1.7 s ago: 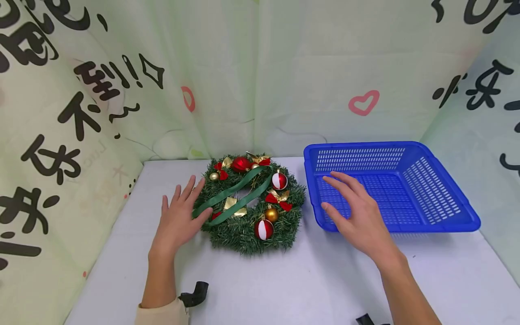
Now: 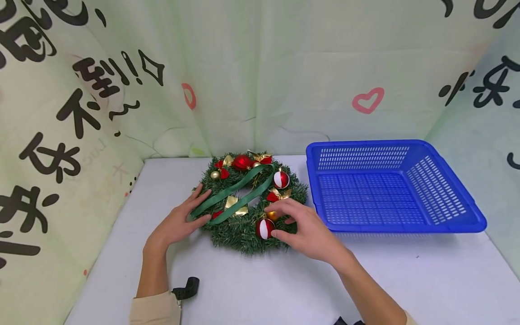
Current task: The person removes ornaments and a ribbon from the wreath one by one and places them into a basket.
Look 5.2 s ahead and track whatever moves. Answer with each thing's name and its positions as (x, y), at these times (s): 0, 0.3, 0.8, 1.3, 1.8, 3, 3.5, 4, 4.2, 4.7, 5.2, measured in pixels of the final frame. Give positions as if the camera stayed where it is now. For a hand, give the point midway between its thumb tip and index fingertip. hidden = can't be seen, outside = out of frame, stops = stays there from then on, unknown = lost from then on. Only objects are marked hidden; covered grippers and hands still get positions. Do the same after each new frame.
red and white ball ornament: (265, 228) (265, 228) (265, 228) (265, 228) (264, 228) (265, 229) (265, 228) (267, 225) (269, 224) (276, 215) (286, 209)
right hand: (275, 220) (276, 221) (273, 225) (270, 224) (268, 226) (269, 226) (270, 226) (272, 223) (273, 222) (281, 214) (290, 207)

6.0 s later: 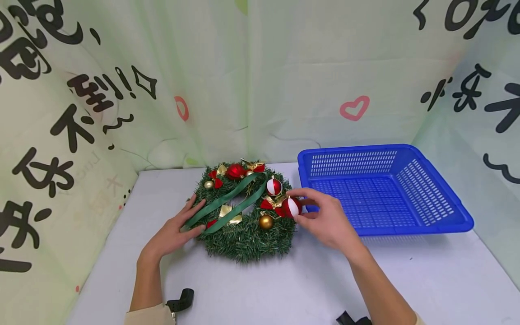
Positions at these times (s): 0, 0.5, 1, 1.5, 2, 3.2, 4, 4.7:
red and white ball ornament: (292, 207) (300, 204) (313, 200) (321, 198) (327, 201) (326, 214) stops
right hand: (298, 206) (305, 202) (318, 198) (326, 197) (330, 199) (328, 212) stops

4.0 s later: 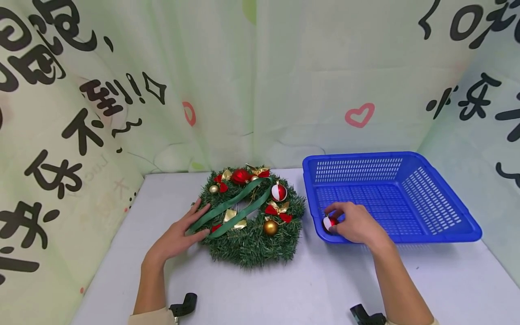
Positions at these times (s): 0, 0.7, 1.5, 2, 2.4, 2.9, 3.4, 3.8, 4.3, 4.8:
right hand: (332, 221) (333, 220) (331, 219) (331, 215) (330, 205) (327, 195) (317, 195) (302, 203) (287, 215) (282, 222)

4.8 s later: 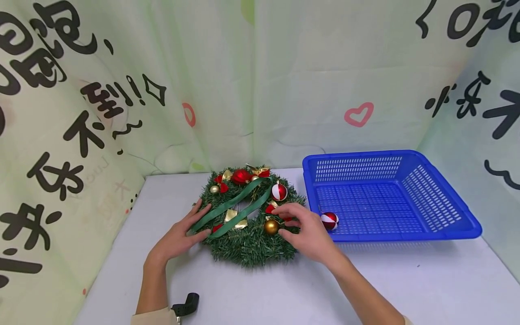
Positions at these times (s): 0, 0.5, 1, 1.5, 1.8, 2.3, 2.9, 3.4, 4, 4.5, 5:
gold ball ornament: (271, 227) (271, 227) (271, 227) (271, 227) (272, 227) (271, 227) (272, 225) (273, 221) (280, 214) (291, 210) (301, 207)
right hand: (283, 221) (280, 224) (278, 226) (277, 227) (276, 227) (276, 227) (277, 225) (279, 221) (286, 215) (297, 210) (307, 207)

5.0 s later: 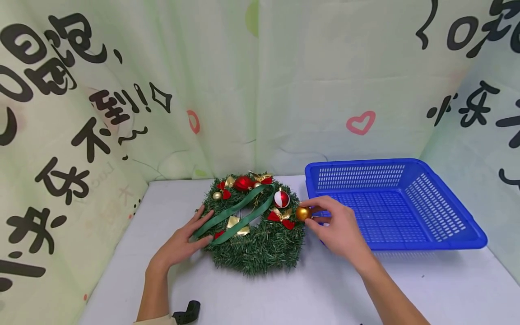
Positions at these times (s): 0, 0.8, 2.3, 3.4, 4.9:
gold ball ornament: (303, 213) (321, 210) (333, 225) (332, 230) (333, 234)
right hand: (309, 213) (327, 210) (336, 226) (335, 229) (335, 223)

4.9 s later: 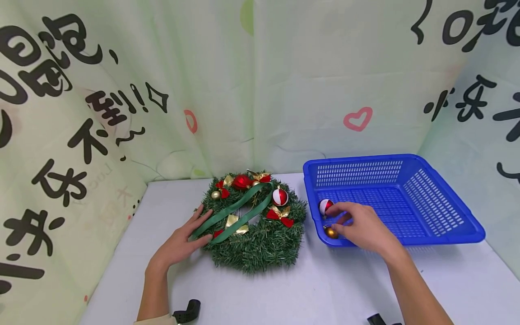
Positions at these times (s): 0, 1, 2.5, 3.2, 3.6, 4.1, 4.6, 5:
right hand: (334, 220) (321, 205) (286, 189) (285, 192) stops

